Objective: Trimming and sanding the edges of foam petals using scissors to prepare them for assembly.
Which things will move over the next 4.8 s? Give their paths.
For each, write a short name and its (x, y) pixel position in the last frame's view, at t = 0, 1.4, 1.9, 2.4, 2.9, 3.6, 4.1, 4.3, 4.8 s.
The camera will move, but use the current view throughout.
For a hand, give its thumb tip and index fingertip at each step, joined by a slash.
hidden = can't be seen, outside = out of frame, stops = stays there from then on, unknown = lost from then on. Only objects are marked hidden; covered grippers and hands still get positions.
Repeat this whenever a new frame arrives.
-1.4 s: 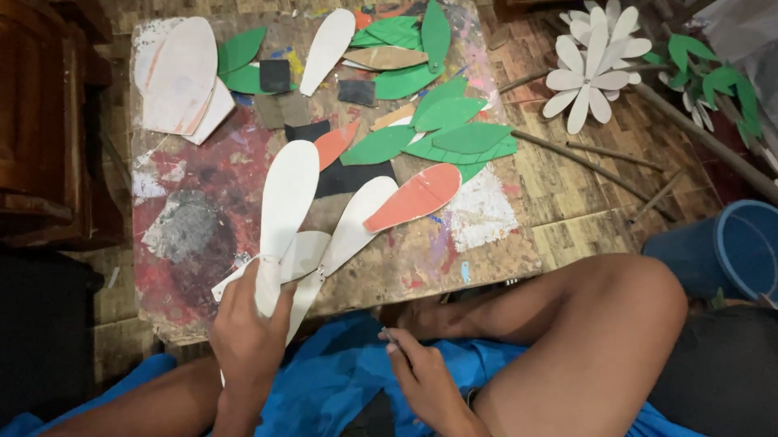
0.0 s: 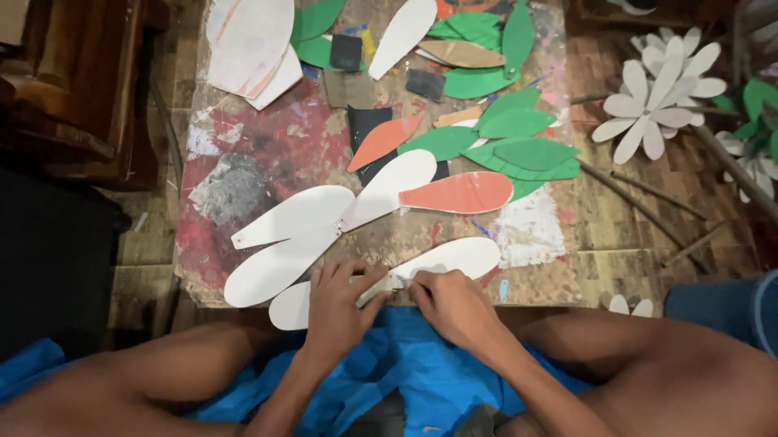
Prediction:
black-handled scissors: (419, 285) (417, 285) (451, 280) (447, 283) (449, 278) stops
right hand: (414, 283)/(421, 303) (409, 282)/(426, 299) (415, 279)/(418, 278) (404, 277)/(419, 282) (410, 282)/(418, 281) (421, 285)/(427, 275) (424, 293)/(417, 280) (426, 291)/(423, 280) (418, 282)/(427, 273)

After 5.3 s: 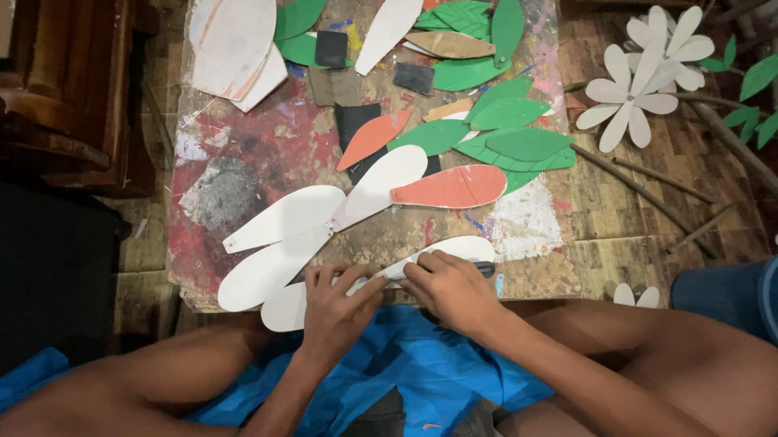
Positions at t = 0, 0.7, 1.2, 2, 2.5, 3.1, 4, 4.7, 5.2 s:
black-handled scissors: (440, 274) (432, 283) (417, 287) (407, 291) (412, 287) (414, 290) (441, 286) stops
right hand: (408, 283)/(413, 273) (427, 290)/(428, 286) (418, 304)/(409, 286) (414, 306)/(401, 285) (415, 291)/(420, 299) (412, 296)/(412, 298) (416, 291)/(408, 277) (413, 294)/(415, 285) (415, 295)/(420, 290)

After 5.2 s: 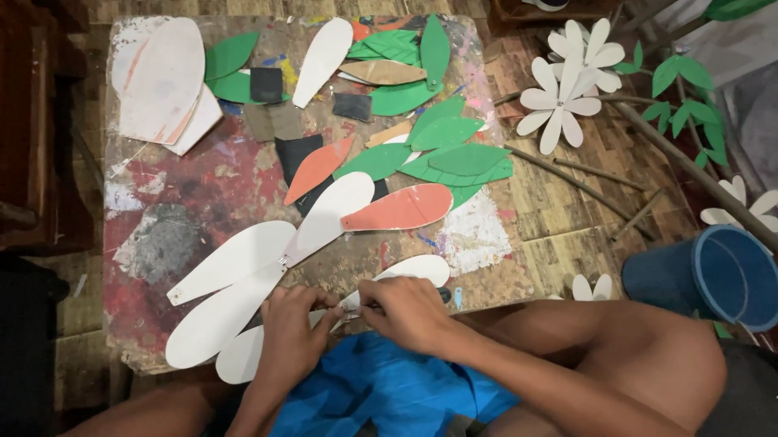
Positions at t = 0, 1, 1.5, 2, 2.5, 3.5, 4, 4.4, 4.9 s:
joined pair of white petals with orange and brown backs: (337, 313) (334, 312) (335, 311) (334, 307) (328, 310) (351, 323) (342, 313) (343, 305) (344, 304)
black-handled scissors: (396, 303) (397, 304) (383, 305) (378, 304) (383, 296) (395, 280) (368, 324) (368, 329) (377, 323)
left hand: (339, 316)/(335, 309) (331, 309)/(323, 312) (313, 295)/(310, 308) (336, 322)/(317, 293) (332, 328)/(325, 300) (349, 343)/(350, 308) (336, 334)/(345, 300) (339, 324)/(344, 295) (339, 320)/(345, 292)
right hand: (370, 313)/(374, 308) (368, 313)/(375, 303) (376, 312)/(376, 309) (380, 311)/(385, 300) (419, 266)/(426, 251) (400, 294)/(404, 288) (379, 343)/(373, 323) (385, 352)/(369, 313) (394, 348)/(373, 319)

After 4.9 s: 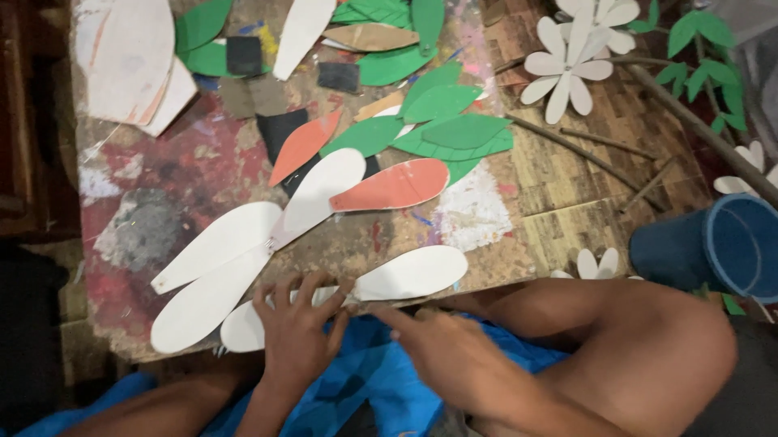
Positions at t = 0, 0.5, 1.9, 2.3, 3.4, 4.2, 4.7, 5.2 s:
joined pair of white petals with orange and brown backs: (348, 295) (344, 293) (346, 291) (346, 292) (345, 291) (333, 294) (335, 295) (328, 298)
black-handled scissors: (382, 315) (392, 309) (410, 318) (409, 317) (411, 330) (384, 317) (368, 309) (363, 313)
left hand: (344, 311)/(349, 282) (351, 306)/(340, 278) (349, 307)/(337, 280) (350, 307)/(337, 282) (381, 352)/(386, 335) (333, 322)/(340, 289) (334, 311)/(324, 282) (333, 312)/(321, 285)
right hand: (400, 341)/(378, 311) (418, 335)/(392, 306) (418, 340)/(405, 311) (410, 331)/(394, 302) (392, 348)/(389, 333) (393, 336)/(371, 305) (388, 332)/(360, 299) (386, 344)/(362, 300)

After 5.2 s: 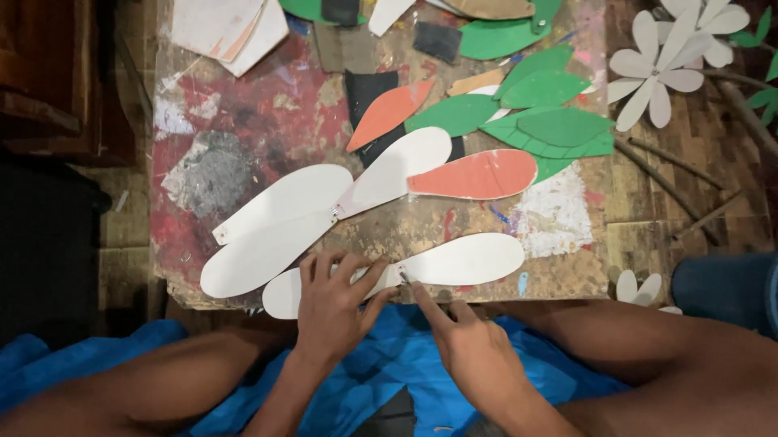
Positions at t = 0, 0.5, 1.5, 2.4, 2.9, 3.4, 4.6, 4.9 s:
joined pair of white petals with orange and brown backs: (395, 274) (393, 272) (393, 271) (394, 272) (390, 270) (383, 264) (394, 271) (396, 269)
black-handled scissors: (419, 295) (425, 291) (427, 288) (438, 289) (434, 292) hidden (447, 296) (445, 301)
right hand: (438, 331)/(421, 282) (446, 317)/(417, 284) (447, 307)/(419, 273) (439, 294)/(420, 284) (443, 294)/(428, 278) (572, 234)/(561, 242) (442, 308)/(437, 288) (437, 314)/(434, 284)

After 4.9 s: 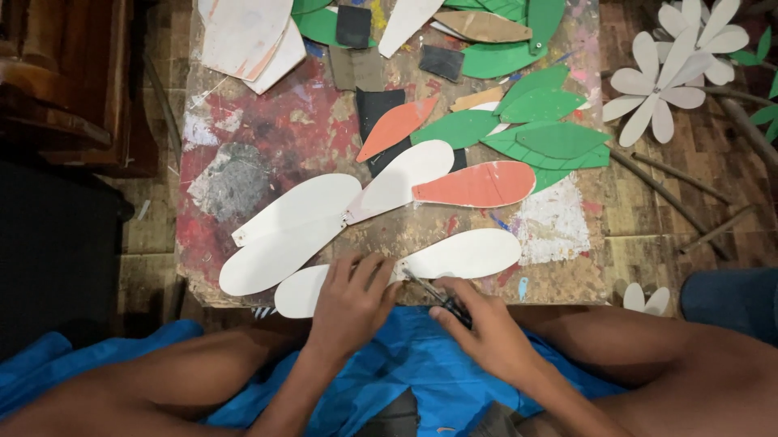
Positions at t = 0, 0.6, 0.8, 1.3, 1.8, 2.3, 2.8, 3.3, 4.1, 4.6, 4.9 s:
joined pair of white petals with orange and brown backs: (399, 269) (414, 297) (417, 296) (403, 291) (402, 291) (397, 289) (396, 292) (402, 292) stops
black-handled scissors: (446, 301) (484, 272) (487, 270) (457, 305) (432, 322) (423, 311) (438, 318) (429, 320) (421, 314) (425, 324) (421, 328)
left hand: (394, 282)/(390, 259) (409, 301)/(405, 298) (410, 305)/(404, 306) (402, 300)/(402, 299) (401, 309)/(408, 300) (399, 307)/(408, 286) (397, 305)/(403, 290) (406, 302)/(387, 257) (402, 302)/(379, 260) (402, 298)/(387, 255) (403, 297)/(392, 249)
right hand: (438, 314)/(436, 285) (464, 281)/(492, 223) (467, 281)/(489, 222) (452, 318)/(443, 272) (438, 345)/(423, 303) (440, 337)/(420, 298) (437, 332)/(432, 290) (433, 340)/(423, 305) (433, 341)/(419, 296) (422, 333)/(423, 301) (427, 332)/(422, 337)

